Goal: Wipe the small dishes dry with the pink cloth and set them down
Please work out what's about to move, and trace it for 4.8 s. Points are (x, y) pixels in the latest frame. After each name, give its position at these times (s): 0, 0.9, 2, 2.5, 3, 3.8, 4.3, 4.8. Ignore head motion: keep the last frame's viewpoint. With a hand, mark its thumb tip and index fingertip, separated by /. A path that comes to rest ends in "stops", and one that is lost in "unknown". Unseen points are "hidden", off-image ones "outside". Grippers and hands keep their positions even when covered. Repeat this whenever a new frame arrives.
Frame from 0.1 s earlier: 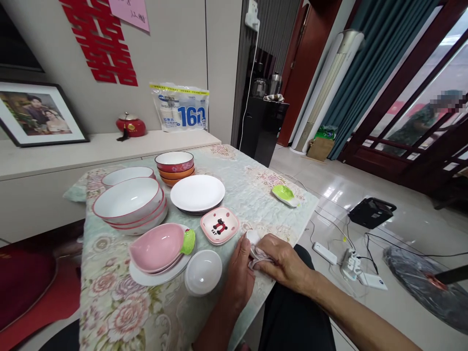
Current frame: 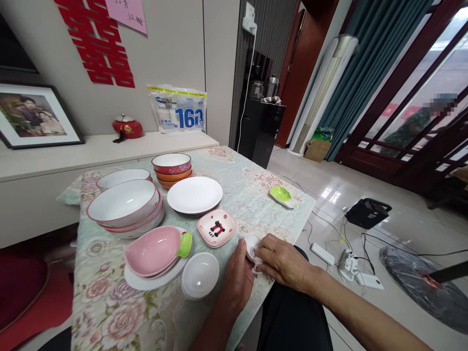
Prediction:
pink cloth: (256, 257) (260, 258) hidden (289, 208) hidden hidden (254, 266) (252, 257)
small white dish: (251, 246) (250, 243) (278, 193) stops
small white dish: (200, 274) (200, 274) (200, 274) (200, 274) (200, 274) (200, 275) (242, 246) (244, 249)
left hand: (244, 238)/(256, 232) (252, 243)/(249, 230) (256, 245)/(256, 236) (262, 251)/(261, 241) unknown
right hand: (258, 266)/(257, 264) (260, 253)/(259, 260) (282, 198)/(283, 199) (280, 193)/(283, 200) (216, 285)/(216, 285) (213, 288)/(222, 289) (254, 261)/(252, 262) (250, 245)/(245, 243)

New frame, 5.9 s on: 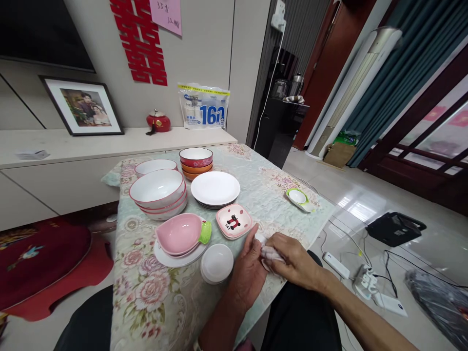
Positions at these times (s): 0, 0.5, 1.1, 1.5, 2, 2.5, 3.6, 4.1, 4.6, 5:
pink cloth: (269, 253) (273, 243) (279, 244) (268, 235) (276, 237) (266, 239) (271, 239) (267, 240) (279, 245) (287, 253)
small white dish: (260, 243) (265, 244) (266, 240) (264, 244) (269, 243) (261, 249) (260, 242) (256, 242) (266, 244) (269, 238)
left hand: (258, 238)/(259, 225) (272, 247)/(269, 246) (270, 247)/(270, 241) (272, 249)/(270, 248) (274, 252)/(273, 248) (268, 257)/(267, 258) (270, 247)/(268, 233) (266, 249)/(263, 241) (270, 255)/(268, 246) (269, 244)/(269, 238)
right hand: (270, 258)/(268, 256) (271, 237)/(264, 231) (276, 223)/(269, 228) (270, 233)/(262, 226) (274, 223)/(266, 226) (269, 239)/(261, 226) (273, 244)/(268, 224) (272, 247)/(264, 239) (278, 226)/(270, 228) (283, 235)/(275, 233)

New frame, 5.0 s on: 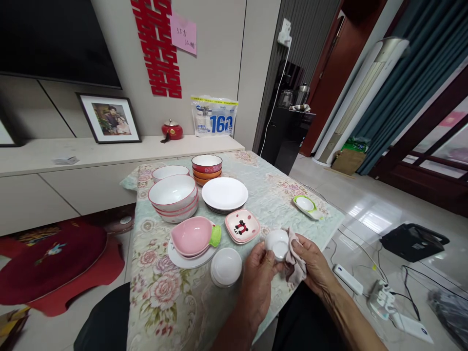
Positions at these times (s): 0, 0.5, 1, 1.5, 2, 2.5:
pink cloth: (295, 259) (275, 256) (274, 258) (276, 262) (281, 266) (281, 265)
small white dish: (277, 244) (264, 245) (264, 245) (266, 248) stops
left hand: (278, 249)/(278, 243) (267, 242)/(273, 235) (270, 245)/(263, 227) (273, 248)/(267, 232) (277, 249)/(270, 235) (276, 249)/(274, 237)
right hand: (291, 241)/(283, 239) (279, 262)/(270, 258) (279, 264)/(275, 264) (280, 267)/(277, 267) stops

